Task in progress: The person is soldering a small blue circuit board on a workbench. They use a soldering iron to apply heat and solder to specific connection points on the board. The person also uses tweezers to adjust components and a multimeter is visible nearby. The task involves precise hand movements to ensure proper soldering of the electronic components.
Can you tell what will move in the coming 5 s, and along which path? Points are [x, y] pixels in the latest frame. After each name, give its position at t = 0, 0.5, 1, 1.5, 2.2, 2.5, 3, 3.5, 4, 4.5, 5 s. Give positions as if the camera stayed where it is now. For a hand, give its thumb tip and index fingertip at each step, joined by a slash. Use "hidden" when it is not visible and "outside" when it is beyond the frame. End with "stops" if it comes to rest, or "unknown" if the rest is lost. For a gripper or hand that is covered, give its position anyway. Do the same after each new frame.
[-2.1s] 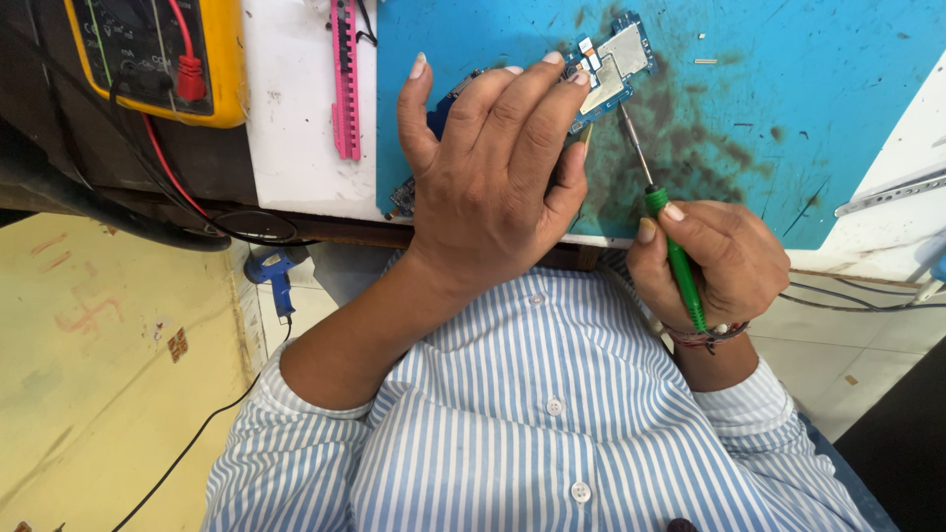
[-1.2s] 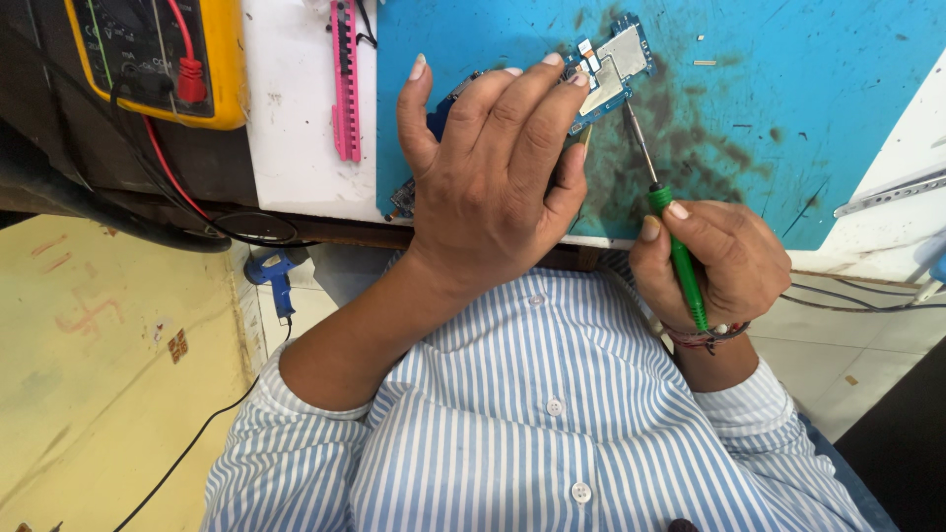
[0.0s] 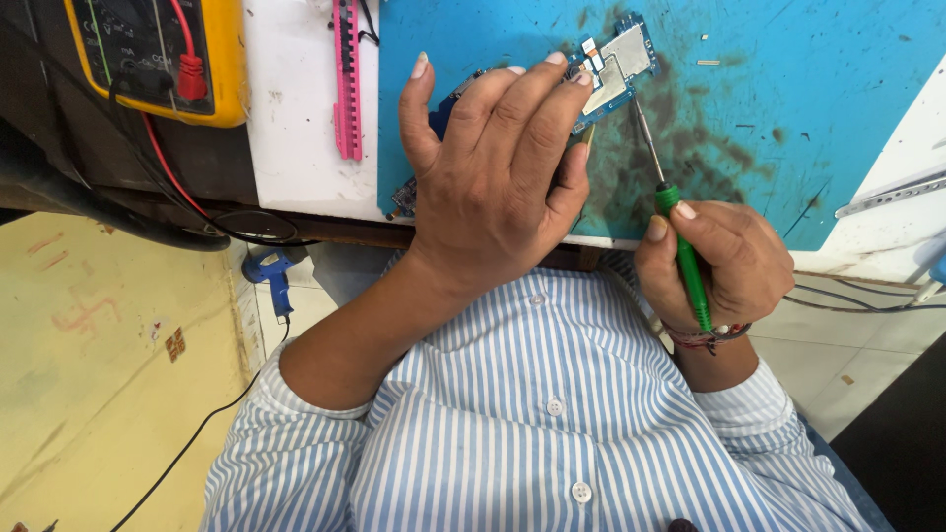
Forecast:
green-handled soldering iron: [674, 214] [661, 218] [662, 219] [666, 218] [670, 217] [673, 215] [654, 230] [649, 252] [639, 247] [592, 239] [586, 232]
dark blue L-shaped circuit board: [442, 118] [442, 118] [442, 118] [442, 118] [442, 118] [442, 118] [442, 118] [466, 131] [450, 128] [472, 140] [470, 141]
left hand: [570, 146]/[574, 89] [565, 151]/[575, 89] [564, 151]/[574, 89] [565, 151]/[576, 89] [572, 148]/[575, 91] [573, 147]/[575, 90] [493, 187]/[461, 120] [465, 167]/[443, 113] [457, 160]/[421, 85] [477, 186]/[475, 141] [478, 187]/[479, 148]
right hand: [660, 213]/[679, 211] [647, 217]/[667, 215] [649, 218]/[668, 216] [653, 215]/[670, 215] [658, 215]/[674, 213] [662, 213]/[680, 209] [641, 230]/[663, 229] [647, 248]/[665, 247] [631, 242]/[652, 244] [582, 238]/[600, 239] [573, 233]/[587, 236]

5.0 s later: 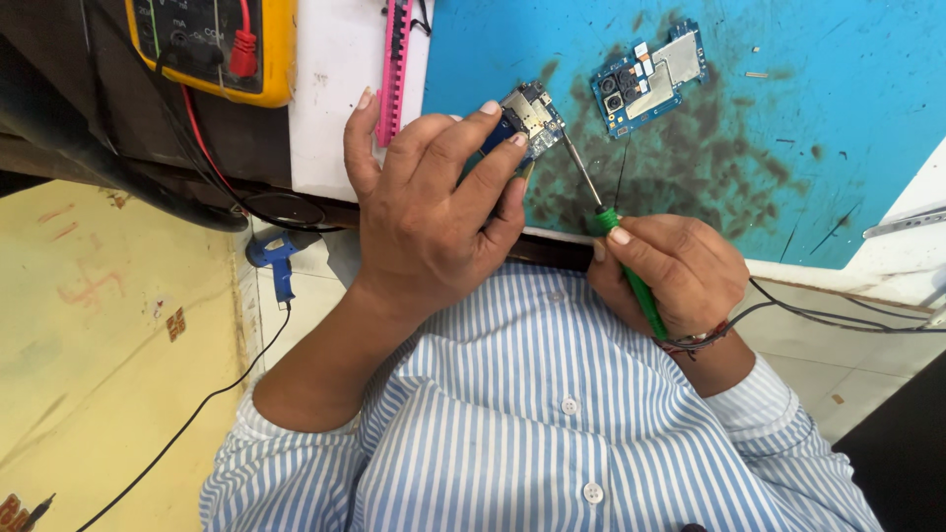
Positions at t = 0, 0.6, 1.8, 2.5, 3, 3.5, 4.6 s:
green-handled soldering iron: [615, 233] [615, 232] [617, 229] [607, 240] [615, 239] [697, 233] [683, 228]
left hand: [511, 182]/[516, 143] [512, 181]/[517, 143] [510, 182]/[517, 142] [513, 180]/[517, 142] [512, 180]/[517, 142] [545, 184]/[551, 140] [618, 201]/[627, 158]
right hand: [599, 234]/[618, 237] [601, 234]/[618, 238] [602, 232]/[615, 233] [597, 237]/[603, 244] [603, 238]/[619, 246] [679, 232]/[705, 230] [667, 224]/[687, 233]

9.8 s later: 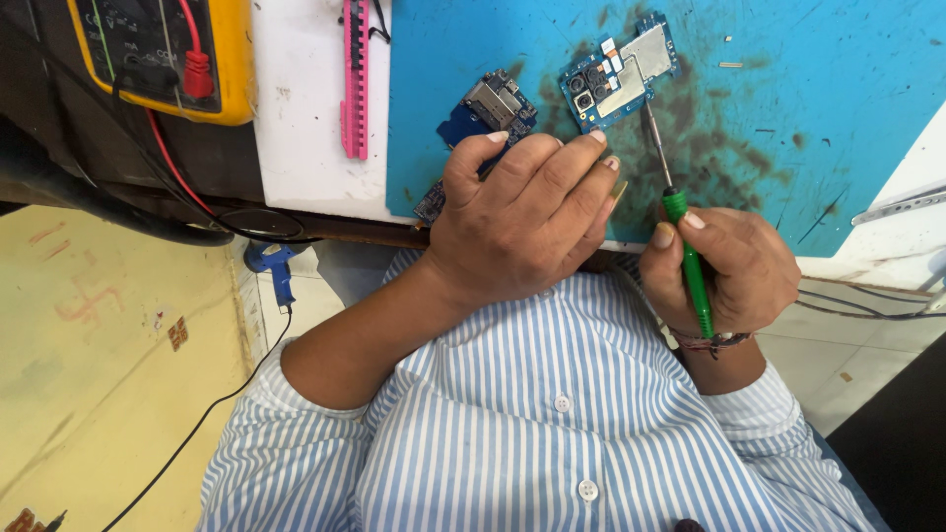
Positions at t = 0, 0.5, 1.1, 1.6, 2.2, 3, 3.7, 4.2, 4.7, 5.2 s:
green-handled soldering iron: [680, 219] [695, 219] [752, 231] [752, 238] outside outside hidden hidden hidden hidden
small blue circuit board with cameras: [616, 75] [628, 77] [628, 77] [628, 77] [628, 77] [628, 77] [628, 25] [619, 27] outside outside
dark blue L-shaped circuit board: [470, 126] [470, 126] [470, 126] [465, 102] [382, 131] [423, 1] stops
left hand: [600, 197]/[608, 160] [598, 203]/[611, 171] [465, 213]/[433, 164] [443, 173]/[422, 141] [412, 182]/[371, 127] [591, 148]/[585, 44] [602, 106]/outside [603, 119]/[601, 20] [597, 114]/[598, 28] [598, 115]/[602, 30]
right hand: [666, 220]/[690, 218] [682, 219]/[707, 219] [752, 243]/[776, 229] [746, 242]/[765, 232] outside outside unknown

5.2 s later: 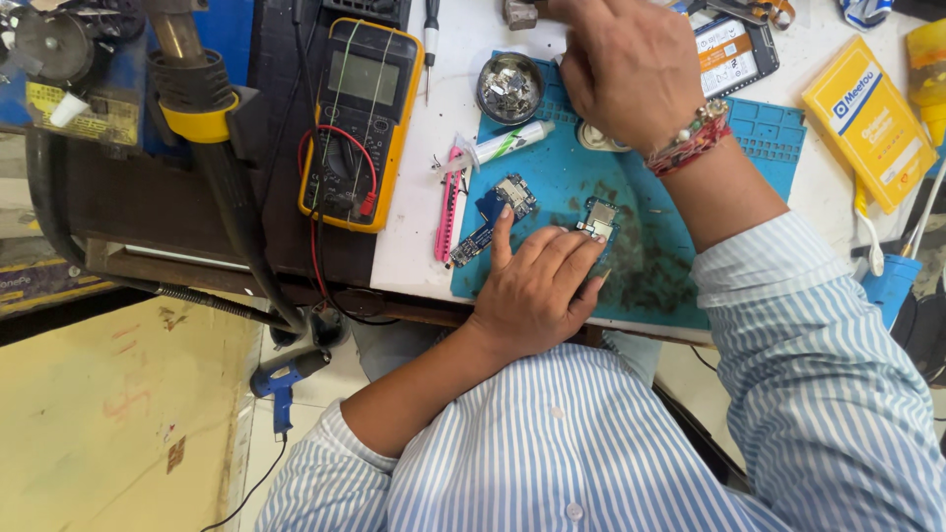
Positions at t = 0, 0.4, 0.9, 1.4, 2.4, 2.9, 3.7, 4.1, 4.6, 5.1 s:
perforated metal tweezers: [820, 302] [820, 302] [820, 302] [820, 302] [691, 328] [744, 320] [713, 268] [703, 264] [691, 303] [664, 361]
left hand: [597, 281]/[596, 240] [599, 278]/[595, 238] [601, 283]/[599, 241] [521, 275]/[512, 237] [640, 371]/[640, 346] [614, 363]/[584, 369] [670, 301]/[652, 224] [606, 290]/[589, 247] [618, 297]/[621, 260] [606, 346]/[619, 335]
right hand: [580, 50]/[568, 24] [679, 87]/[684, 63] [693, 272]/[701, 270] [682, 292]/[692, 289] [674, 349]/[668, 325] [722, 316]/[740, 308] [700, 262]/[714, 246] [689, 260]/[702, 246] [666, 296]/[682, 279] [652, 361]/[649, 342]

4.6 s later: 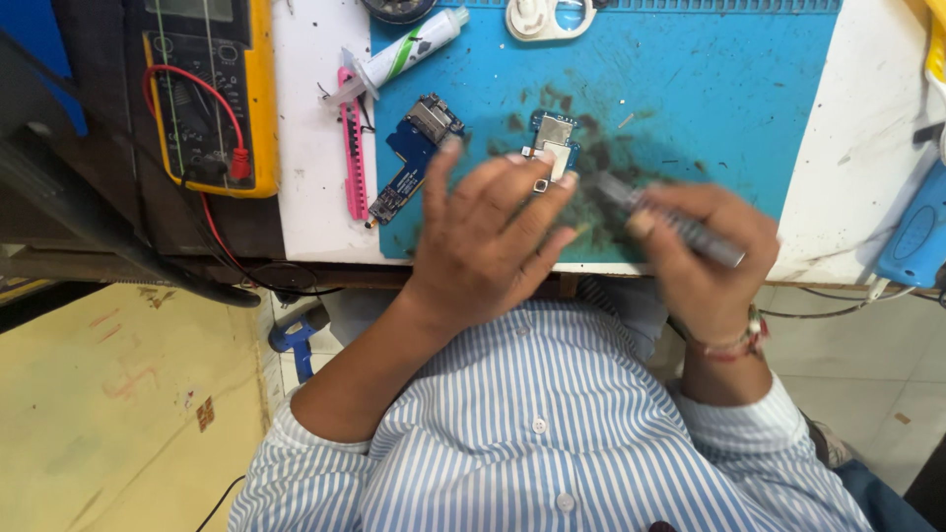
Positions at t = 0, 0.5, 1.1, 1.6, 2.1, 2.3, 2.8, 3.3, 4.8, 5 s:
perforated metal tweezers: [673, 222] [634, 300] [645, 302] [648, 307] [667, 262] [712, 184] [698, 169] [705, 166] [704, 174] [679, 189]
tiny metal strip: [627, 118] [627, 118] [627, 118] [627, 118] [627, 118] [627, 118] [621, 117] [622, 117] [602, 135] hidden
left hand: [569, 229]/[564, 182] [554, 293]/[568, 278] [549, 318]/[570, 303] [565, 320]/[571, 314] [571, 284]/[571, 241] [544, 244]/[533, 206] [544, 229]/[539, 206] [543, 230]/[541, 208] [556, 220]/[542, 165] [570, 212]/[557, 153]
right hand: [635, 219]/[654, 195] [618, 302]/[609, 281] [623, 259]/[632, 254] [618, 269]/[627, 264] [635, 266]/[642, 239] [680, 186]/[700, 162] [669, 168]/[692, 144] [674, 162]/[698, 141] [667, 172]/[684, 152] [641, 189]/[654, 167]

